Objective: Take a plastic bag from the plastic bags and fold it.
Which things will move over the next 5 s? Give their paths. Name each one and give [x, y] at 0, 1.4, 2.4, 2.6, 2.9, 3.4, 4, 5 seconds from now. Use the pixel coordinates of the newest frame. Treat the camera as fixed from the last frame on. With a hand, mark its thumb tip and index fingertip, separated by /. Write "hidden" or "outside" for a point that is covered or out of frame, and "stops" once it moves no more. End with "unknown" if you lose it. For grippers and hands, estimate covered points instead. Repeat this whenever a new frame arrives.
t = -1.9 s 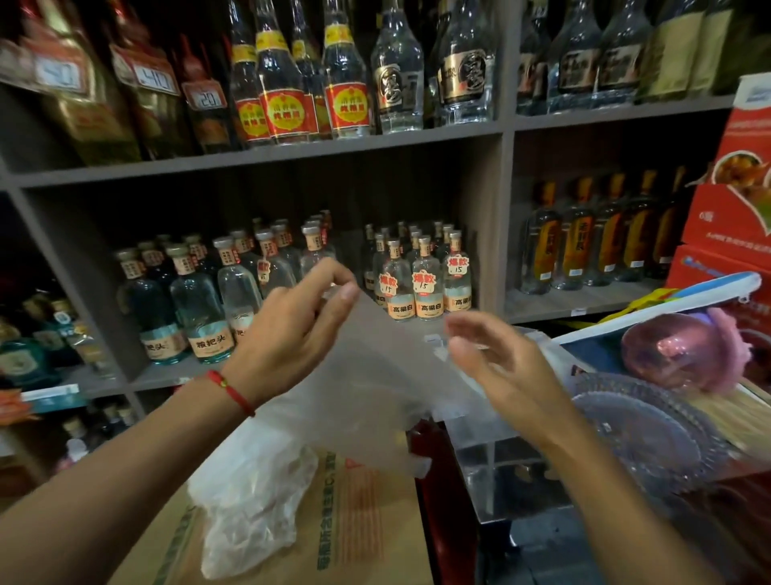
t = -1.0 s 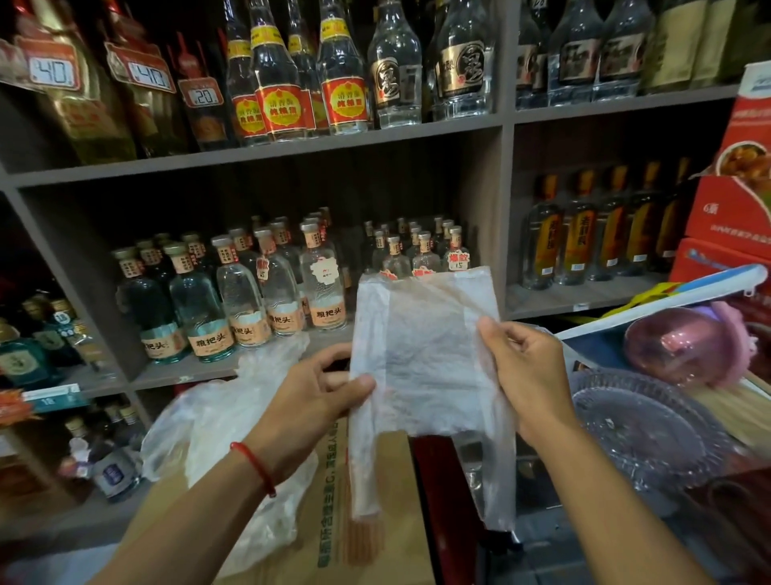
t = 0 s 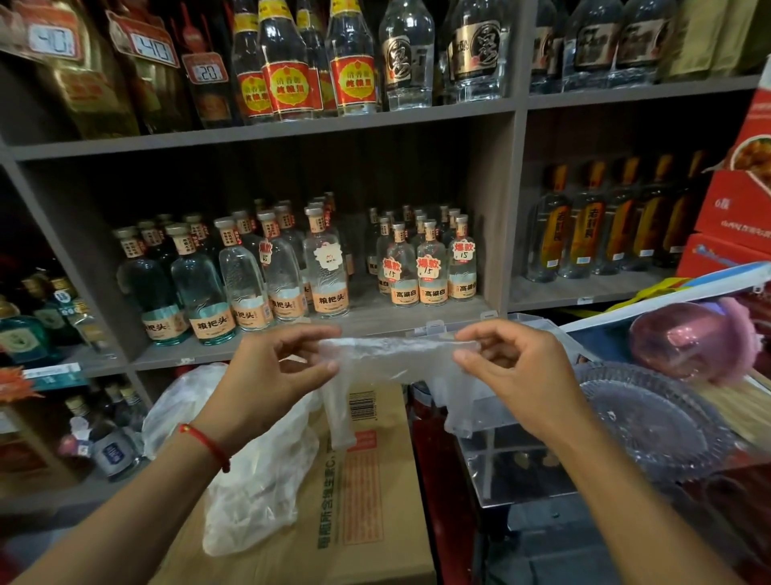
translucent white plastic bag: [398, 365] [399, 408] [399, 426] [373, 404] [359, 422] [372, 422] [367, 442] [400, 445]
left hand: [336, 368]/[339, 333] [334, 352]/[333, 385] [360, 396]/[367, 369] [329, 385]/[325, 360] [308, 385]/[309, 360] [318, 407]/[322, 391] [350, 407]/[355, 410] [358, 422]/[364, 413]
right hand: [455, 355]/[456, 337] [466, 337]/[474, 379] [474, 320]/[437, 352] [419, 376]/[429, 356] [418, 373]/[416, 343] [414, 389]/[409, 380] [357, 412]/[365, 393] [396, 387]/[391, 382]

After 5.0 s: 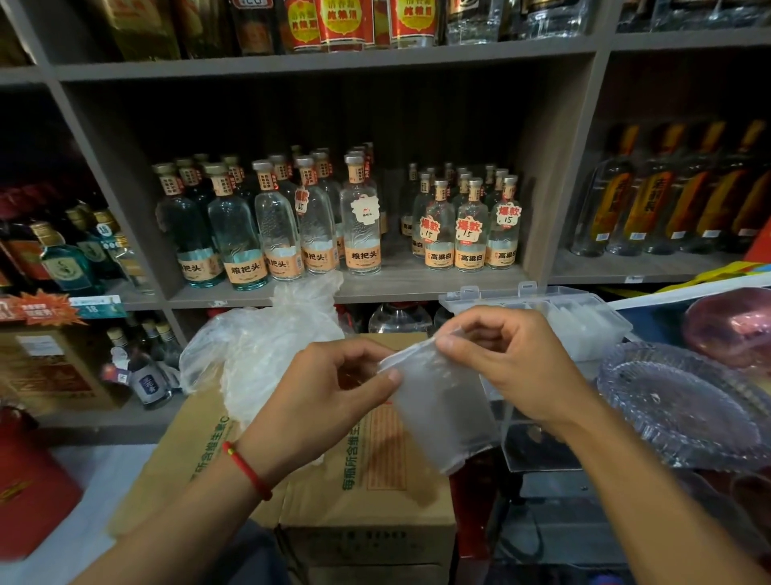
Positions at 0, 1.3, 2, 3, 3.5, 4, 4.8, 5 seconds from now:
translucent white plastic bag: [440, 400] [431, 383] [425, 368] [424, 370] [434, 348] [445, 334] [423, 337] [420, 338]
left hand: [398, 374]/[404, 366] [399, 382]/[396, 393] [389, 377]/[393, 378] [412, 387]/[421, 368] [405, 320]/[407, 352] [418, 312]/[428, 334] [399, 311]/[408, 334] [395, 308]/[404, 329]
right hand: [442, 342]/[435, 336] [418, 364]/[417, 346] [437, 361]/[426, 351] [412, 375]/[417, 325] [423, 350]/[435, 306] [428, 304]/[438, 319] [410, 305]/[415, 325] [430, 297]/[431, 328]

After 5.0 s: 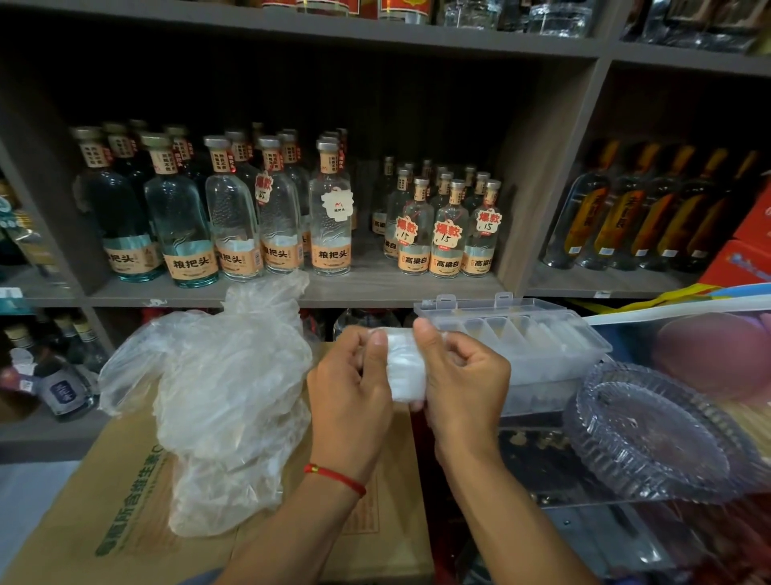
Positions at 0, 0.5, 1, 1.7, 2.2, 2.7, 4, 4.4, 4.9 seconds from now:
translucent white plastic bag: [405, 364] [414, 373] [423, 371] [439, 396] [451, 391] [438, 389] [436, 381] [416, 377] [434, 384]
left hand: [379, 329]/[387, 352] [388, 339]/[400, 361] [389, 350]/[399, 372] [421, 369]/[427, 393] [422, 353]/[456, 372] [449, 431]/[469, 438] [397, 357]/[414, 372] [390, 348]/[403, 367] [401, 356]/[417, 369]
right hand: [418, 317]/[417, 351] [396, 348]/[399, 343] [433, 335]/[424, 333] [456, 358]/[439, 346] [448, 351]/[446, 329] [432, 371]/[424, 346] [410, 351]/[407, 366] [432, 345]/[405, 370] [427, 366]/[423, 368]

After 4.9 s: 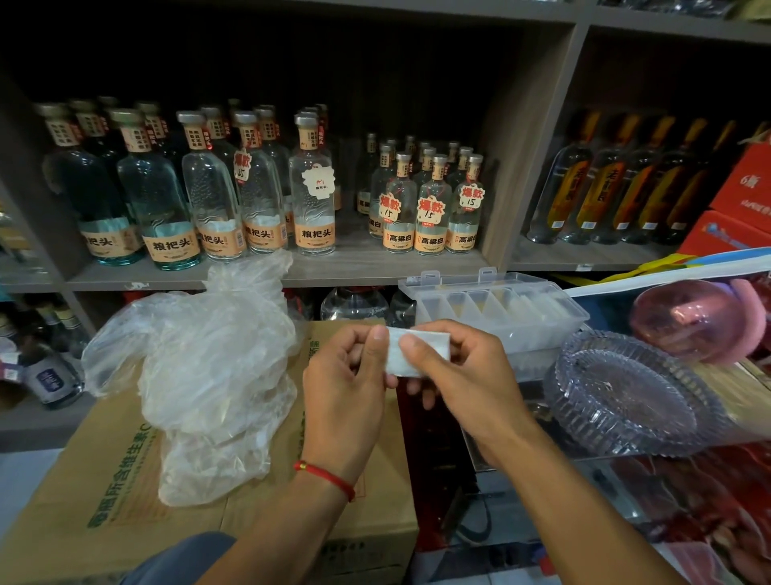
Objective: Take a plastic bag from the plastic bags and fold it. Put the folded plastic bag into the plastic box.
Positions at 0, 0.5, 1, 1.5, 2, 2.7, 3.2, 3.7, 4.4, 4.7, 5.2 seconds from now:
translucent white plastic bag: [412, 351] [449, 348] [527, 305] [530, 292] [530, 292] [531, 304] [537, 304] [537, 305] hidden hidden hidden
translucent white plastic bag: hidden hidden hidden hidden hidden hidden hidden hidden hidden [264, 327] [359, 335]
left hand: [380, 325]/[396, 338] [426, 351]/[439, 373] [497, 279]/[492, 299] [508, 265]/[513, 261] [519, 280]/[542, 259] [523, 278]/[537, 283] [523, 285]/[532, 285] [529, 283]/[529, 285] [149, 403]/[171, 372] [261, 347]/[241, 286] [329, 297]/[316, 334]
right hand: [405, 333]/[402, 337] [472, 332]/[474, 319] [557, 306]/[556, 299] [539, 289]/[540, 284] [541, 296]/[540, 297] [550, 303]/[545, 306] [547, 312]/[533, 317] [551, 321]/[542, 306] [239, 354]/[253, 302] [297, 308]/[291, 297] [419, 273]/[407, 276]

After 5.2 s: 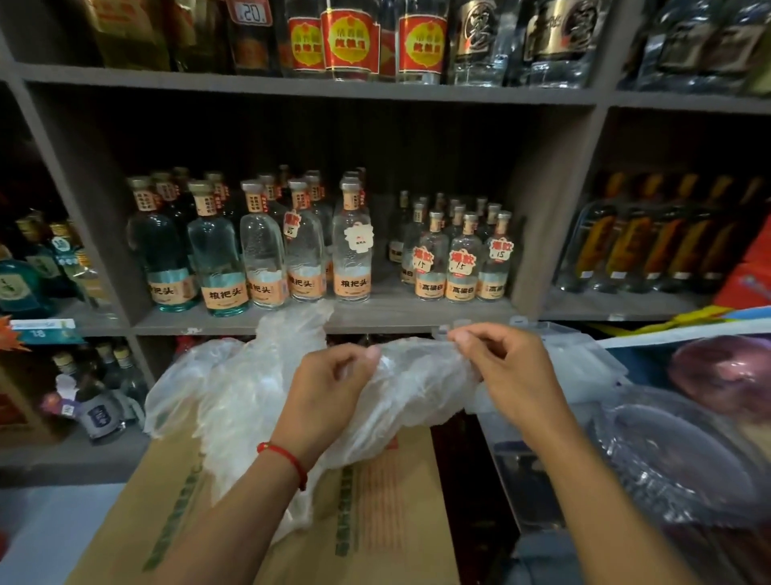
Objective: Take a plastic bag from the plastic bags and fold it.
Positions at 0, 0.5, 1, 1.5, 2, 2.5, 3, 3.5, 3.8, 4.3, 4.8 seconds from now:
translucent white plastic bag: [404, 388] [388, 415] [388, 414] [423, 442] [406, 474] [405, 451] [384, 417] [387, 407] [404, 410] [410, 408] [397, 409]
left hand: [376, 351]/[365, 387] [354, 357]/[329, 405] [345, 358]/[330, 402] [420, 414]/[417, 386] [420, 411]/[417, 390] [368, 366]/[378, 378] [320, 358]/[328, 371] [315, 354]/[320, 354] [323, 358]/[332, 351] [335, 366]/[332, 362] [313, 345]/[323, 366]
right hand: [460, 330]/[448, 333] [439, 393]/[429, 380] [441, 381]/[431, 375] [443, 387]/[439, 389] [429, 418]/[426, 387] [448, 399]/[439, 396] [454, 417]/[448, 376] [510, 396]/[492, 373] [531, 382]/[525, 363] [550, 378]/[537, 366] [547, 362]/[531, 358]

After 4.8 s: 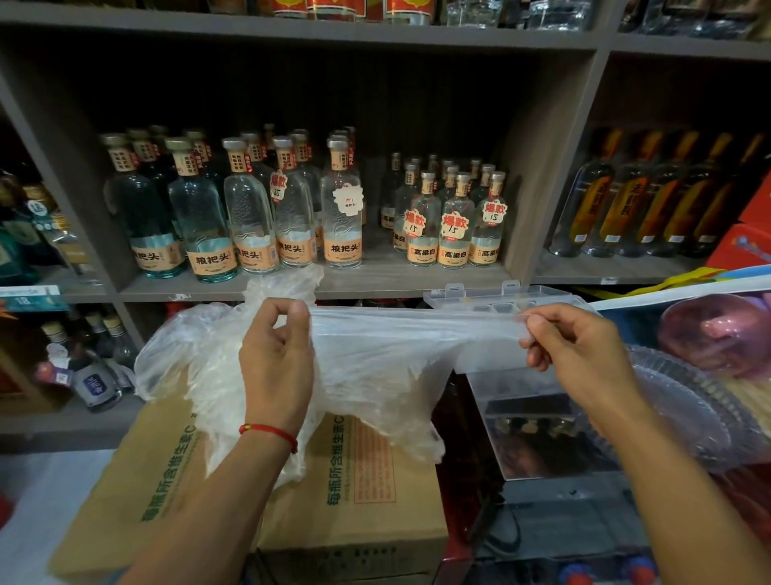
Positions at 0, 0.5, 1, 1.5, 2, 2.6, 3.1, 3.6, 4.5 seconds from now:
translucent white plastic bag: [385, 365] [374, 376] [434, 397] [403, 336] [389, 349] [380, 354] [369, 349] [337, 307] [379, 310]
left hand: [300, 303]/[310, 323] [309, 321]/[317, 334] [397, 377]/[407, 358] [343, 328]/[350, 326] [314, 320]/[322, 324] [303, 310]/[308, 318] [276, 280]/[286, 294] [250, 203]/[254, 234] [332, 136]/[321, 153]
right hand: [535, 319]/[520, 315] [380, 405]/[378, 351] [426, 358]/[415, 357] [481, 334]/[474, 309] [505, 317]/[503, 320] [521, 317]/[521, 313] [521, 305]/[516, 300] [501, 281]/[496, 284] [436, 277]/[435, 303]

